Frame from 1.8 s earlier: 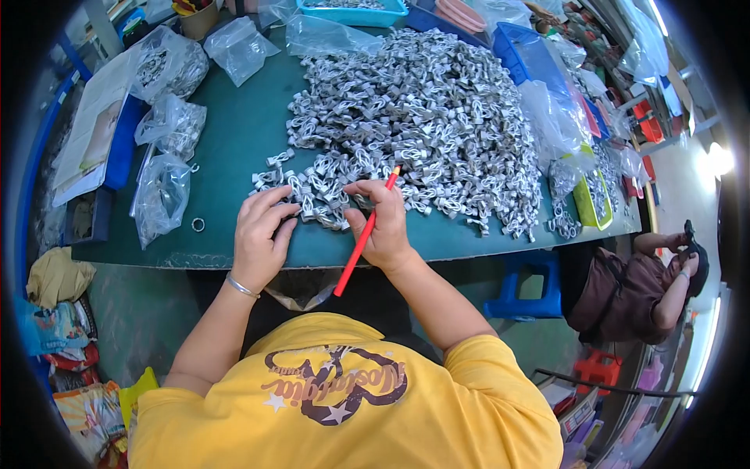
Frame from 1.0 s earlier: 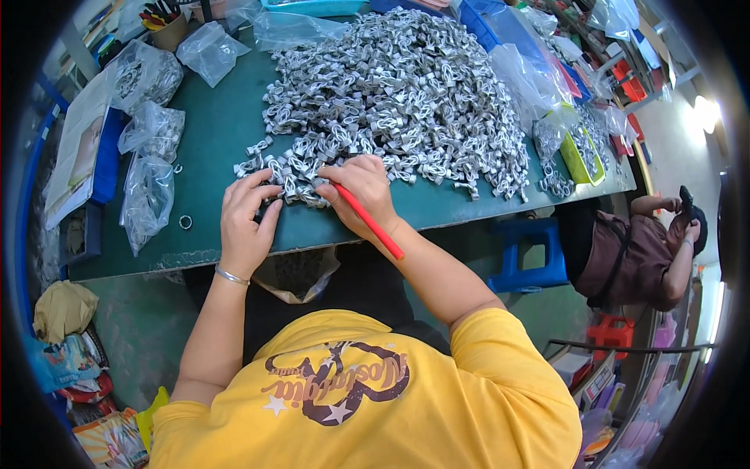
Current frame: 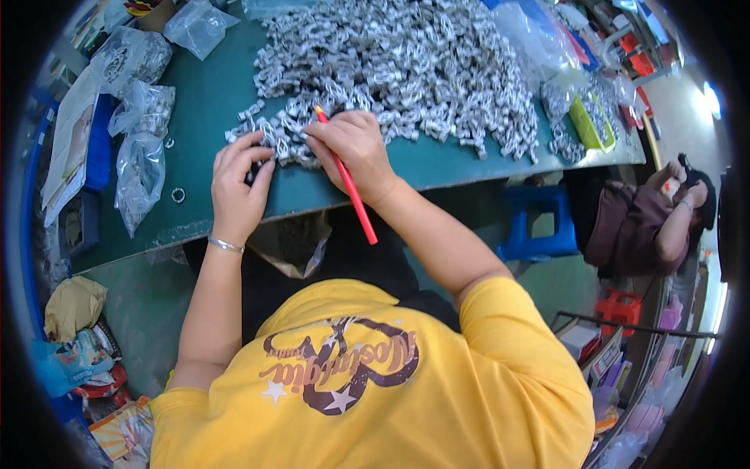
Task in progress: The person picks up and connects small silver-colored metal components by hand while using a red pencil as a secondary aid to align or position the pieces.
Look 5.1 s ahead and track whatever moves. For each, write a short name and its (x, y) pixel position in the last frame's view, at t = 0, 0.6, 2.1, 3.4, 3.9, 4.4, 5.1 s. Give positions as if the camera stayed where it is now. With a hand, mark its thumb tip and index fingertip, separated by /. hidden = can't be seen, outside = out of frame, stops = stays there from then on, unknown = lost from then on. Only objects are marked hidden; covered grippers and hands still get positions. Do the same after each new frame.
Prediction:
red pencil: (348, 178) (346, 178) (332, 185) (337, 185) stops
empty clear plastic bag: (279, 7) (279, 7) (279, 7) (201, 17) (198, 27) (199, 32) (208, 56)
left hand: (267, 164)/(266, 154) (266, 164)/(265, 156) (246, 117)/(240, 104) (160, 30)/(136, 32) (253, 37)/(246, 12) (162, 1)/outside (211, 53)/(213, 43)
right hand: (310, 143)/(311, 135) (315, 140)/(315, 132) (303, 161)/(302, 145) (308, 162)/(306, 145) (308, 163)/(306, 148) (311, 161)/(306, 148) (315, 164)/(309, 150)

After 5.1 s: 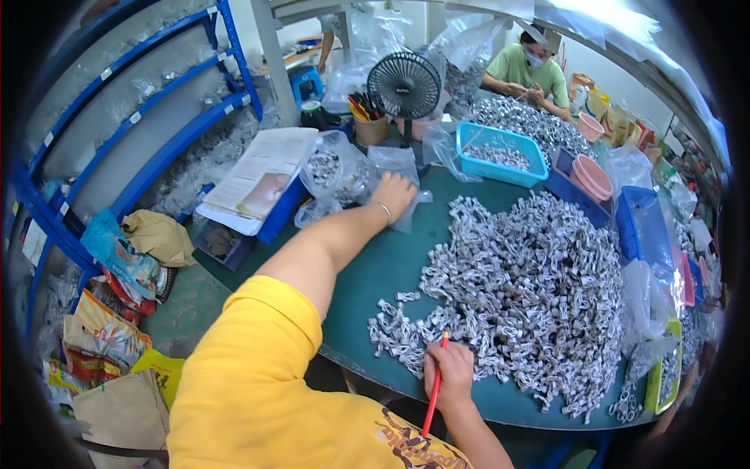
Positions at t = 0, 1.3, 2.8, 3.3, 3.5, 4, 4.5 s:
red pencil: (436, 385) (436, 381) (430, 367) (455, 420) (437, 404) (412, 391) (437, 422)
empty clear plastic bag: (400, 202) (374, 281) stops
silver knot-shaped metal piece: hidden hidden hidden hidden hidden (396, 365) (402, 383)
left hand: (403, 201)/(408, 191) (477, 218)/(483, 216) (426, 279)/(440, 265) (371, 342)/(373, 322) (379, 351)/(380, 336) (382, 368)/(384, 365) (388, 389)/(391, 371)
right hand: (428, 358)/(430, 350) (428, 357)/(433, 346) (410, 357)/(437, 333) (456, 384)/(460, 380) (436, 373)/(440, 367) (400, 370)/(411, 360) (417, 390)/(434, 384)

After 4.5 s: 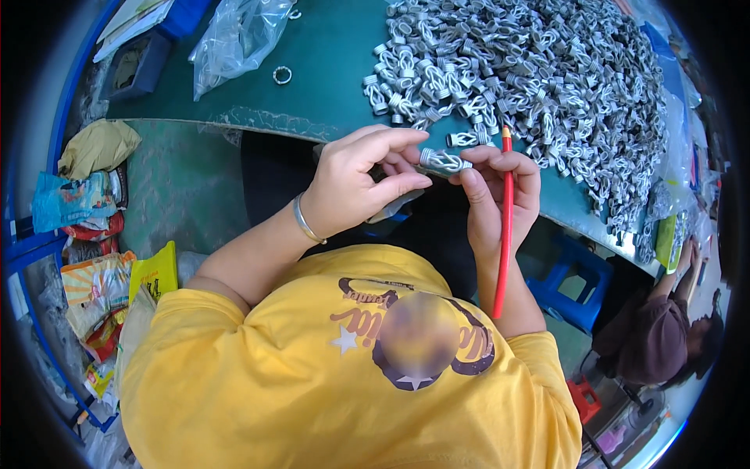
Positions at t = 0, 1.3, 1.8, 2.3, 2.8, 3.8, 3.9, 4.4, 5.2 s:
red pencil: (506, 223) (489, 236) (474, 197) (506, 221) (487, 230) (463, 181) (470, 183) (462, 192) (501, 201)
silver knot-shaped metal piece: (442, 162) (420, 198) hidden hidden hidden hidden hidden hidden hidden
silver knot-shaped metal piece: hidden hidden (453, 139) (433, 178) (431, 189) hidden hidden hidden hidden
left hand: (420, 175)/(421, 142) (400, 204)/(407, 183) (387, 199)/(393, 173) (410, 194)/(415, 169) (412, 199)/(418, 174) (399, 190)/(404, 170) (403, 182)/(407, 153) (407, 172)/(411, 148) (392, 162)/(396, 140)
right hand: (466, 172)/(493, 159) (422, 216)/(473, 196) (461, 151)/(467, 144) (461, 181)/(483, 169) (440, 196)/(467, 184) (446, 138)/(445, 129) (445, 141)/(450, 132) (439, 155)/(446, 152) (437, 171)/(475, 144)

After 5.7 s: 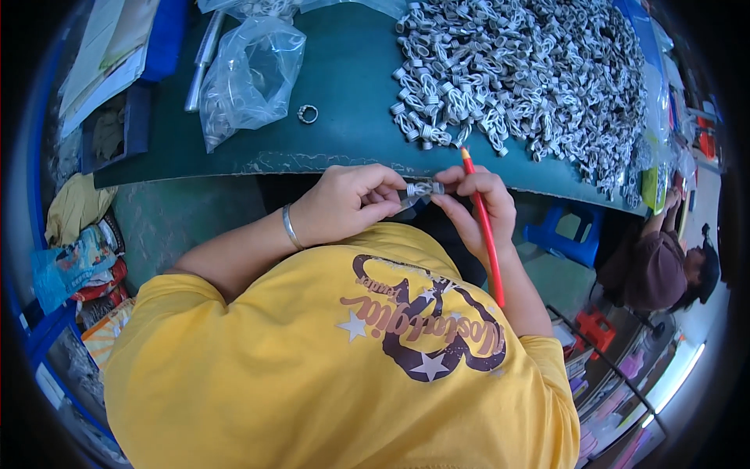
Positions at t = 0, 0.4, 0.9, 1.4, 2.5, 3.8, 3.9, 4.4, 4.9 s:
red pencil: (485, 226) (476, 186) (528, 202) (541, 219) (515, 226) (507, 211) (507, 212) (510, 229) (511, 189)
silver knot-shaped metal piece: hidden (449, 135) (469, 183) (482, 205) (448, 212) hidden hidden hidden hidden
silver knot-shaped metal piece: hidden hidden (462, 136) (462, 136) (462, 136) (449, 198) (453, 201) (445, 210) hidden
left hand: (395, 206)/(401, 188) (410, 194)/(415, 171) (455, 192)/(461, 174) (458, 215)/(460, 193) (432, 216)/(433, 198) (447, 213)/(449, 186) (448, 216)/(453, 192) (429, 214)/(429, 195) (536, 420)/(576, 390)
right hand: (439, 197)/(461, 189) (451, 147)/(466, 142) (484, 186)/(504, 169) (490, 216)/(528, 189) (456, 224)/(492, 198) (461, 197)/(471, 184) (461, 201)/(476, 184) (452, 219)/(485, 200) (497, 151)/(512, 151)

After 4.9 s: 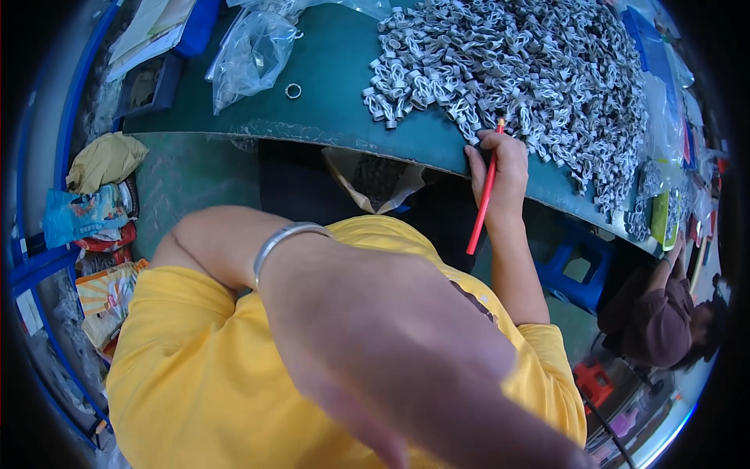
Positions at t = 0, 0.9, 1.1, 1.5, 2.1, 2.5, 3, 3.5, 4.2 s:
red pencil: (487, 188) (502, 191) (489, 189) (487, 214) (473, 223) (494, 204) (514, 192) (503, 199) (491, 214)
silver knot-shaped metal piece: (472, 135) (431, 168) (427, 174) (418, 174) (405, 184) (394, 183) hidden hidden hidden
silver knot-shaped metal piece: hidden hidden hidden hidden hidden hidden (482, 134) (439, 161) (422, 178)
left hand: (441, 427)/(504, 394) (416, 184)/(416, 162) (414, 182)/(416, 165) (399, 180)/(402, 163) (392, 180)/(396, 170) (379, 186)/(383, 172) (391, 183)/(398, 168) (425, 167)/(431, 149) (410, 182)/(415, 168)
right hand: (476, 149)/(488, 147) (457, 160)/(471, 159) (443, 174)/(460, 162) (429, 193)/(465, 175) (414, 202)/(449, 187) (466, 155)/(482, 158) (487, 143)/(506, 144) (455, 171)/(481, 157) (440, 183)/(475, 168)

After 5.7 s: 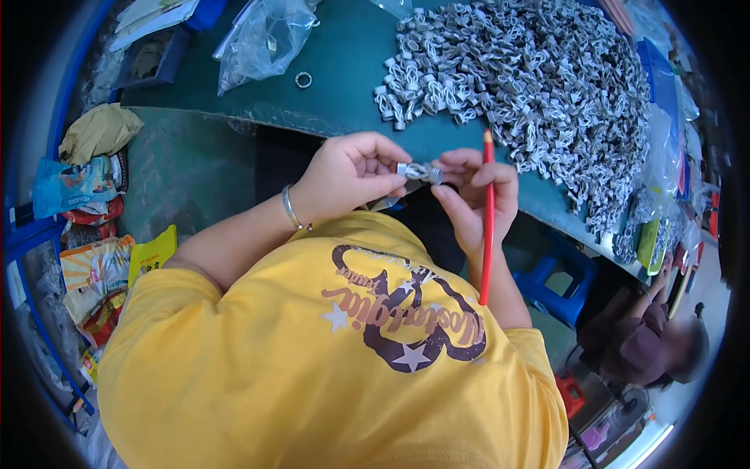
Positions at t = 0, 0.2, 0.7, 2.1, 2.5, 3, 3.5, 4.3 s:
red pencil: (489, 217) (480, 201) (504, 189) (614, 43) (477, 154) (470, 170) (493, 196) (476, 208)
silver knot-shaped metal piece: (420, 172) (390, 178) hidden hidden hidden hidden hidden hidden
silver knot-shaped metal piece: hidden hidden hidden hidden (455, 110) (435, 116) (429, 159) (411, 174)
left hand: (398, 181)/(406, 162) (376, 187)/(381, 169) (395, 170)/(403, 151) (372, 163)/(374, 154) (394, 156)/(403, 134) (398, 146)/(403, 127) (411, 159)/(417, 140) (389, 181)/(396, 162)
right hand: (440, 186)/(479, 175) (454, 152)/(469, 157) (458, 141)/(483, 142) outside (461, 123)/(466, 108) (444, 133)/(457, 127) (446, 165)/(463, 156) (417, 190)/(451, 171)

